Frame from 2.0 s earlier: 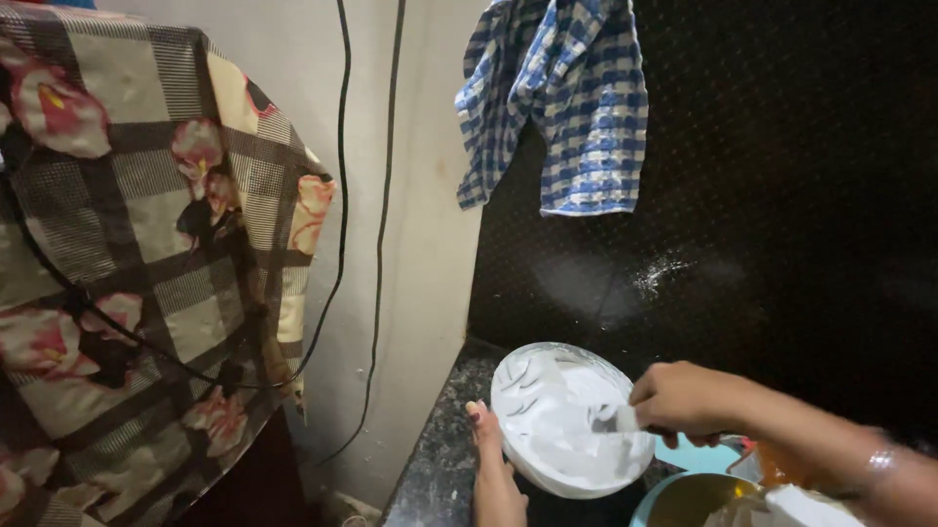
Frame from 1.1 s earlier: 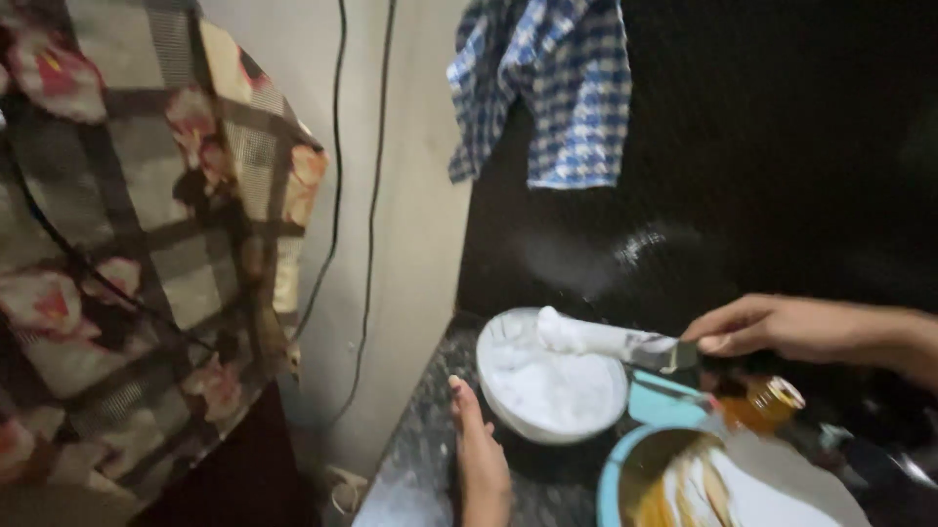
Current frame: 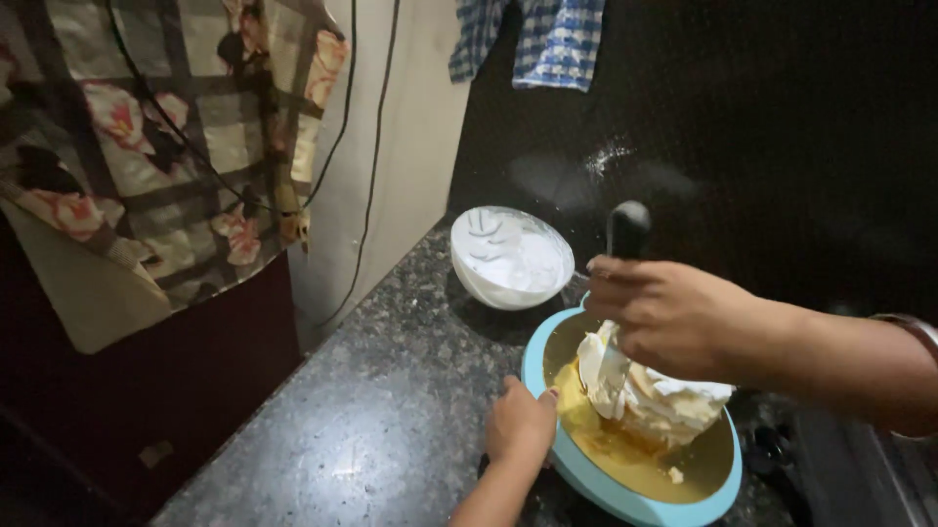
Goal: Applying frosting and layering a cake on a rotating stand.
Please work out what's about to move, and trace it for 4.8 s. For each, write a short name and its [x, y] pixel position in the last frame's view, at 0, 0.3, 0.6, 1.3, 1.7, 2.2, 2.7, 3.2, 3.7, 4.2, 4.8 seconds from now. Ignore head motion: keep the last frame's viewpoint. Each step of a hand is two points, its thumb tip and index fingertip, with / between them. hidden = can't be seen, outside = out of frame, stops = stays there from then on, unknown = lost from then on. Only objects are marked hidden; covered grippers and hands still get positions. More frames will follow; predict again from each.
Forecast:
black-handled icing spatula: [623, 285] [630, 297] [625, 295] [641, 329] [652, 338] [636, 260] [583, 285] [679, 290] [623, 279] [642, 303] [651, 330]
bowl of white frosting: [511, 258] [511, 258] [511, 258] [511, 258] [511, 258] [535, 275] [530, 257] [523, 252] stops
turquoise turntable with layered cake: [633, 414] [632, 414] [632, 413] [635, 418] [641, 411] [629, 356] [629, 356] [629, 356] [628, 373] [632, 373] [627, 351]
left hand: [554, 393]/[518, 393] [549, 396]/[521, 402] [556, 392]/[520, 397] [564, 397]/[523, 389] [553, 364]/[519, 368] [495, 232]/[474, 225] [473, 209]/[471, 217] [467, 307]/[484, 328] [546, 362]/[549, 378] [552, 361]/[555, 379] [520, 322]/[541, 345]
right hand: [642, 340]/[650, 332] [632, 305]/[655, 299] [656, 334]/[643, 318] [655, 333]/[672, 323] [682, 323]/[666, 319] [659, 248]/[655, 251] [594, 274]/[597, 280] [706, 266]/[685, 283] [635, 311]/[649, 297] [658, 324]/[653, 306] [667, 314]/[660, 306]

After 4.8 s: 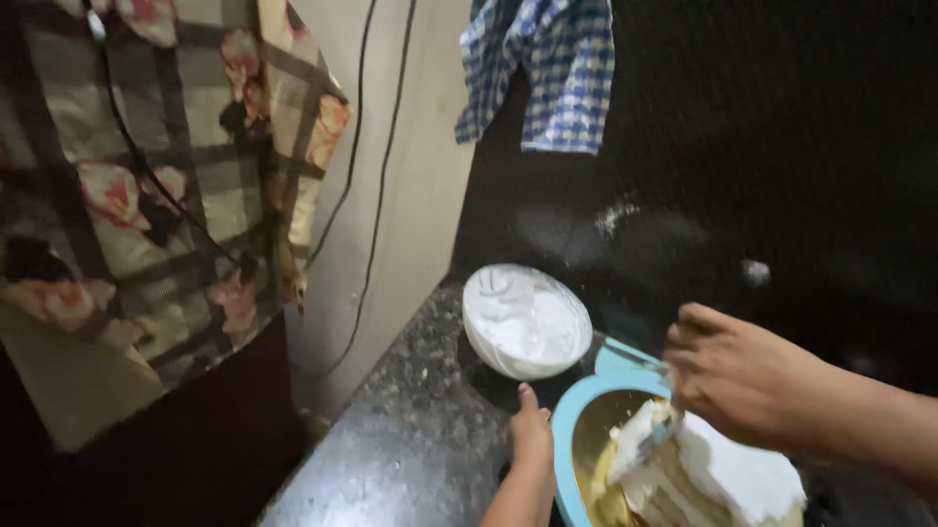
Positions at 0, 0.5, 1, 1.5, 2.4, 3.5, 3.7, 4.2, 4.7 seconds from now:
black-handled icing spatula: [674, 410] [611, 339] [608, 333] [682, 402] [653, 438] [588, 350] [593, 360] [689, 389] [615, 424]
bowl of white frosting: [526, 322] [534, 336] [536, 356] [523, 339] [523, 339] [519, 331] [530, 335] [498, 334] [498, 334]
turquoise turntable with layered cake: [667, 468] [667, 468] [667, 468] [667, 468] [666, 517] [621, 414] [621, 414] [621, 414] [617, 497]
left hand: [523, 388]/[546, 410] [468, 336]/[475, 335] [474, 379]/[480, 382] [509, 402]/[542, 426] [567, 466]/[558, 480] [453, 327]/[456, 327] [453, 335]/[462, 332] [499, 401]/[529, 427] [545, 455]/[553, 460]
right hand: [690, 392]/[680, 380] [629, 327]/[642, 331] [640, 329]/[625, 347] [727, 432]/[699, 416] [678, 440]/[710, 423] [605, 344]/[608, 348] [614, 348]/[597, 358] [724, 374]/[686, 388] [639, 457]/[649, 421]

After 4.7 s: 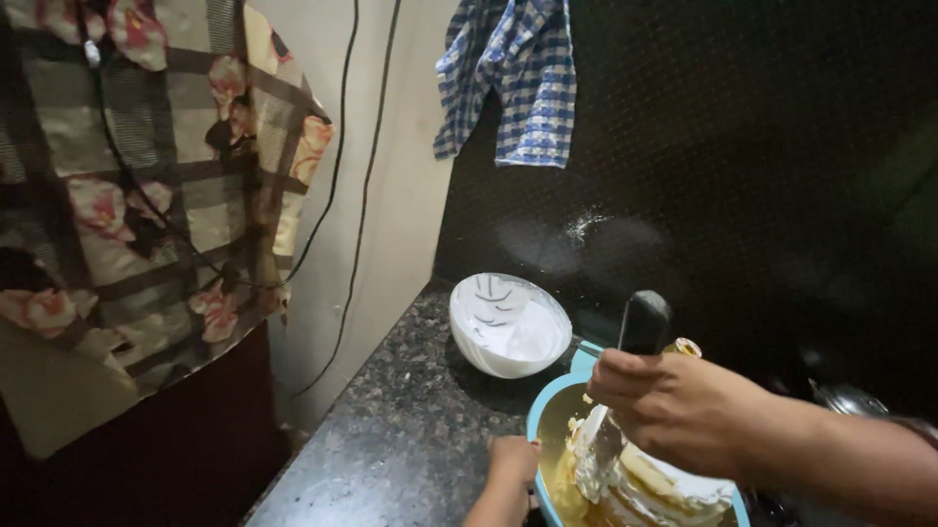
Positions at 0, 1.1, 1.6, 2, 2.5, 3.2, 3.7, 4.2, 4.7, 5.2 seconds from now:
black-handled icing spatula: [621, 403] [603, 370] [608, 318] [558, 334] [632, 321] [600, 355] [605, 346] [608, 341] [616, 345] [615, 309]
bowl of white frosting: [510, 325] [510, 325] [509, 326] [508, 296] [510, 286] [510, 286] [510, 286] [510, 286] [510, 286] [524, 304]
turquoise turntable with layered cake: [635, 465] [627, 444] [612, 411] [612, 411] [612, 411] [627, 430] [626, 429] [631, 428] [627, 425] [620, 378]
left hand: [542, 440]/[548, 444] [532, 416]/[525, 432] [451, 336]/[469, 341] [446, 314]/[449, 323] [500, 377]/[502, 397] [535, 402]/[528, 424] [534, 407]/[530, 436] [542, 417]/[540, 444] [534, 399]/[522, 420] [473, 335]/[472, 343]
right hand: [645, 433]/[653, 400] [636, 391]/[633, 367] [634, 311]/[635, 317] [565, 326]/[564, 332] [659, 316]/[640, 322] [628, 367]/[640, 349] [622, 353]/[619, 339] [613, 334]/[631, 327] [660, 363]/[628, 342] [647, 304]/[625, 303]

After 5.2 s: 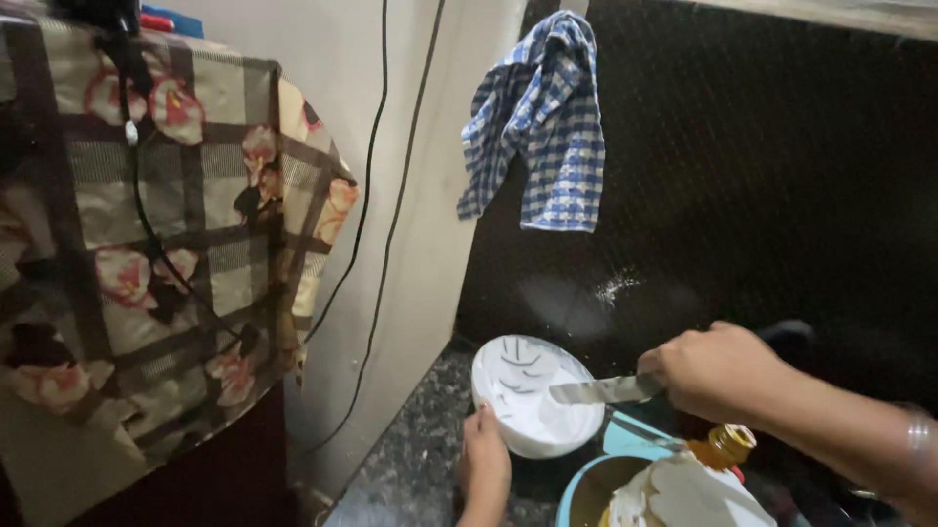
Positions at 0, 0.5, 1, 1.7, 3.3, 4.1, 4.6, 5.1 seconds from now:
black-handled icing spatula: [638, 388] [607, 415] [613, 382] [614, 397] [667, 415] [664, 426] [670, 446] [693, 457]
bowl of white frosting: [538, 397] [557, 371] [564, 391] [561, 405] [526, 398] stops
turquoise turntable with layered cake: [652, 498] [652, 498] [652, 498] [652, 498] hidden hidden [671, 510] [671, 512]
left hand: [486, 407]/[486, 413] [484, 372]/[477, 395] [472, 368]/[476, 373] [478, 357]/[488, 367] unknown
right hand: [673, 384]/[649, 380] [634, 411]/[619, 416] [626, 380]/[614, 384] [626, 393]/[611, 406] [676, 451]/[684, 431] [669, 436]/[689, 428] [705, 468]/[698, 434] [711, 512]/[722, 480]

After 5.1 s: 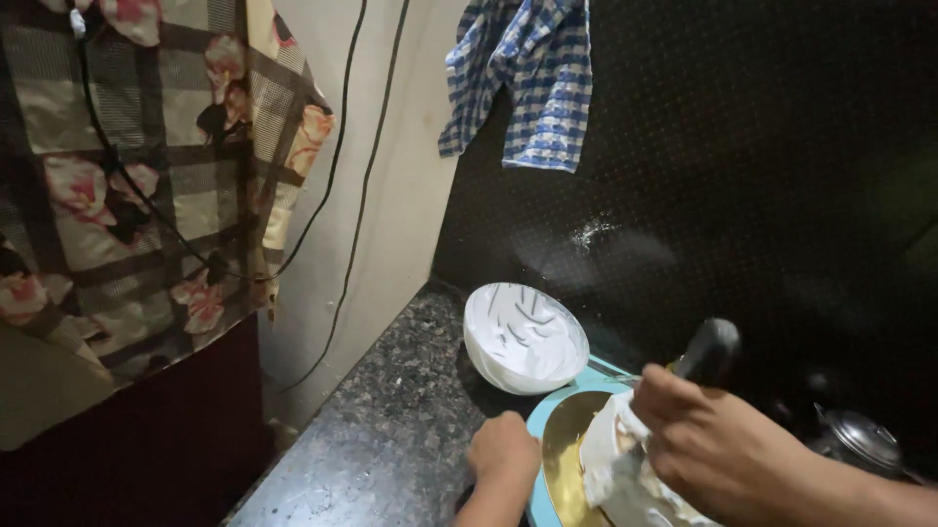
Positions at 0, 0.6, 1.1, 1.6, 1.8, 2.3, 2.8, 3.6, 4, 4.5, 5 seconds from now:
black-handled icing spatula: [663, 417] [664, 444] [657, 462] [641, 428] [661, 445] [661, 430] [653, 409] [582, 353] [596, 377] [708, 393] [672, 399]
bowl of white frosting: [525, 338] [525, 338] [525, 338] [525, 338] [525, 338] [525, 338] [525, 338] [547, 370] [546, 373] [511, 335] [511, 335]
turquoise turntable with layered cake: [633, 468] [624, 474] [614, 473] [608, 471] [614, 467] [608, 457] [603, 440] [631, 441] [645, 442] [615, 457] [612, 444]
left hand: [527, 441]/[514, 436] [536, 461]/[503, 452] [533, 453]/[500, 447] [522, 487]/[502, 469] [519, 438]/[489, 425] [513, 438]/[488, 430] [499, 422]/[486, 421] [462, 316]/[471, 324] [448, 321]/[482, 347] [528, 450]/[502, 443] [528, 459]/[500, 451]
right hand: [674, 468]/[687, 440] [691, 481]/[667, 439] [691, 498]/[686, 468] [693, 480]/[647, 430] [692, 497]/[669, 449] [702, 493]/[666, 441] [702, 427]/[660, 408] [592, 346]/[585, 349] [614, 370]/[617, 392] [759, 375]/[710, 398] [722, 454]/[653, 404]

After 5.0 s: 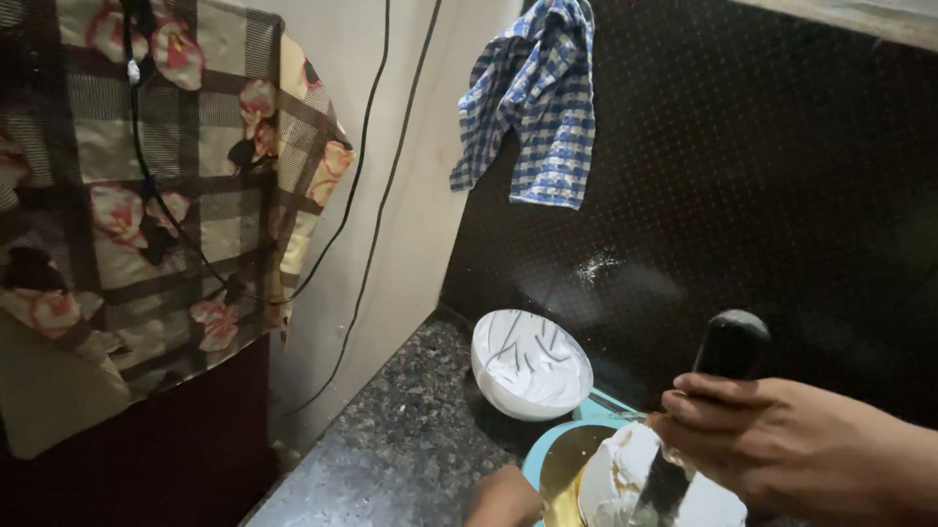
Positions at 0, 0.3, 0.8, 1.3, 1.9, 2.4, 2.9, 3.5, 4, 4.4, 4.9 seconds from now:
black-handled icing spatula: [689, 439] [704, 451] [694, 447] [702, 455] [613, 428] [719, 458] [686, 464] [673, 445] [669, 451] [678, 443] [688, 447]
bowl of white frosting: [532, 365] [532, 365] [532, 365] [532, 365] [547, 398] [530, 368] stops
turquoise turntable with layered cake: [630, 483] [632, 484] [624, 485] [614, 489] [620, 493] [620, 493] [622, 488] [625, 482] [625, 494] [631, 506] outside
left hand: [544, 495]/[517, 486] [544, 504]/[518, 485] [534, 484]/[507, 471] [514, 458]/[492, 464] [497, 393]/[506, 423] [516, 491]/[517, 507] unknown
right hand: [741, 498]/[669, 443] [744, 500]/[699, 452] [740, 503]/[669, 446] [742, 470]/[702, 459] [635, 423]/[624, 427] [759, 443]/[729, 447] [725, 503]/[682, 460] [720, 484]/[686, 439] [697, 485]/[708, 454] [716, 467]/[707, 437] [741, 477]/[699, 435]

